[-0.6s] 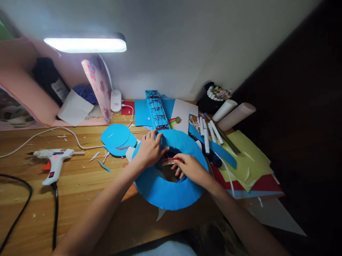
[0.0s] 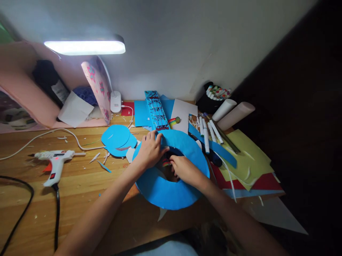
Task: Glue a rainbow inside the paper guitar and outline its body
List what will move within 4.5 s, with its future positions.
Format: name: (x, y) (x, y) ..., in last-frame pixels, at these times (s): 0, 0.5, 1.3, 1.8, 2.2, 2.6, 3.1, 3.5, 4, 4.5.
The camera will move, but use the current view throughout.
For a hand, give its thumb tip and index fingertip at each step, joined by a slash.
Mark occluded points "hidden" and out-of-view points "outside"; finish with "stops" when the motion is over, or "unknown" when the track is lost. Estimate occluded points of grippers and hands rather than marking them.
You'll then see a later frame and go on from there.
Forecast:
blue paper guitar: (169, 142) (169, 142) (168, 141) (181, 115) (184, 88) (191, 70) (185, 66) (172, 66) (164, 77) (163, 77)
small paper rainbow cutout: (167, 163) (168, 161) (187, 106) (187, 106) (187, 106) (187, 106) (177, 93) (171, 87) (163, 95) (165, 98)
left hand: (169, 147)/(162, 137) (169, 148)/(161, 136) (159, 150)/(153, 133) (173, 130)/(165, 97) (183, 103)/(184, 63) (188, 89)/(193, 44) (185, 100)/(176, 79) (163, 93)/(167, 89) (157, 97)/(158, 93) (156, 99)/(160, 98)
right hand: (173, 162)/(168, 167) (172, 159)/(169, 162) (182, 154)/(192, 134) (199, 136)/(221, 115) (198, 114)/(228, 92) (201, 103)/(234, 80) (197, 95)/(229, 76) (184, 92)/(210, 75) (175, 94)/(192, 81) (177, 92)/(192, 79)

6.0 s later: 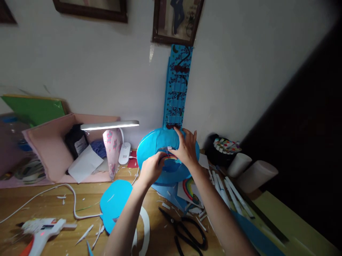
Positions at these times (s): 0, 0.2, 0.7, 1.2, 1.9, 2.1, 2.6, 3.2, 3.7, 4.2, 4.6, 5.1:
left hand: (164, 158)/(168, 155) (163, 158)/(167, 155) (163, 158)/(165, 155) (163, 158)/(165, 155) (164, 158)/(167, 156) (163, 156)/(167, 155) (157, 157)/(160, 154) (160, 154)/(161, 155) (162, 151)/(166, 154) (164, 152)/(167, 157) (167, 155)/(167, 157) (165, 152)/(166, 157)
right hand: (168, 146)/(175, 128) (168, 146)/(174, 128) (165, 147)/(173, 129) (166, 146)/(173, 129) (169, 148)/(174, 128) (172, 152)/(176, 134) (178, 154)/(180, 147) (173, 156)/(171, 159) (171, 154)/(169, 158) (168, 154)/(166, 155) stops

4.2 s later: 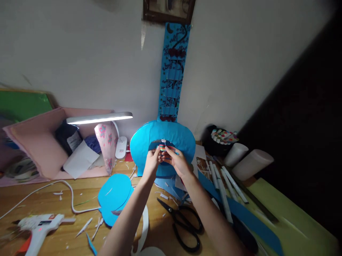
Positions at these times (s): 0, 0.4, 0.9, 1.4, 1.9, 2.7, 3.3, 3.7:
left hand: (161, 145)/(164, 149) (163, 148)/(163, 150) (161, 145)/(163, 150) (160, 146)/(158, 154) (161, 146)/(163, 152) stops

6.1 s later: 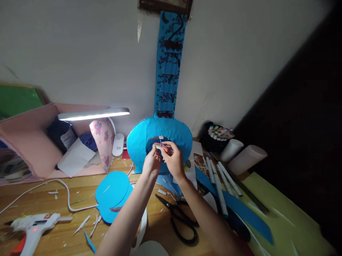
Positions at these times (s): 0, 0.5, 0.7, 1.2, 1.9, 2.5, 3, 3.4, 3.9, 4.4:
right hand: (162, 148)/(162, 144) (160, 150)/(165, 154) (159, 151)/(164, 152) (165, 148)/(165, 152) (163, 148)/(165, 154) (163, 146)/(162, 147) stops

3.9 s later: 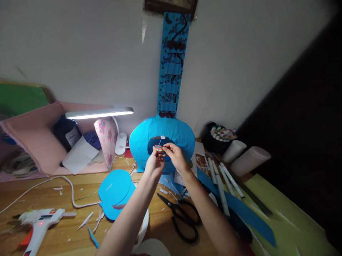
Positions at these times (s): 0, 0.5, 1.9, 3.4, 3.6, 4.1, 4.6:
blue paper guitar: (165, 127) (165, 127) (165, 127) (165, 127) (165, 127) (165, 127) (175, 126)
small paper rainbow cutout: (160, 148) (161, 147) (162, 145) (162, 146) (163, 147) (166, 149) (168, 145)
left hand: (154, 145)/(159, 146) (157, 143)/(160, 145) (153, 144)/(157, 145) (152, 144)/(157, 144) (151, 145)/(157, 145) (152, 145)/(158, 146) (149, 139)/(142, 136)
right hand: (162, 147)/(163, 149) (163, 147)/(162, 147) (171, 141)/(167, 149) (168, 140)/(171, 144) (172, 140)/(172, 146) (168, 147)/(168, 148) (176, 152)/(178, 148)

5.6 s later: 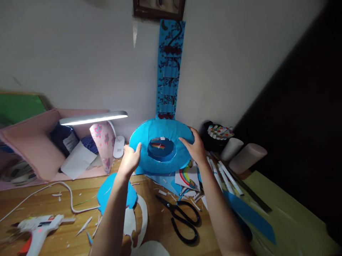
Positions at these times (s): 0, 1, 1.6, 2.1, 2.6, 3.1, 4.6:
left hand: (137, 141)/(132, 139) (155, 151)/(158, 145) (156, 148)/(155, 149) (156, 150)/(155, 152) (159, 149)/(158, 153) (157, 150)/(158, 152) (153, 148)/(152, 152)
right hand: (181, 137)/(187, 126) (164, 152)/(161, 148) (164, 150)/(164, 149) (167, 150)/(165, 152) (165, 149)/(165, 151) (165, 149)/(164, 152) (172, 147)/(170, 148)

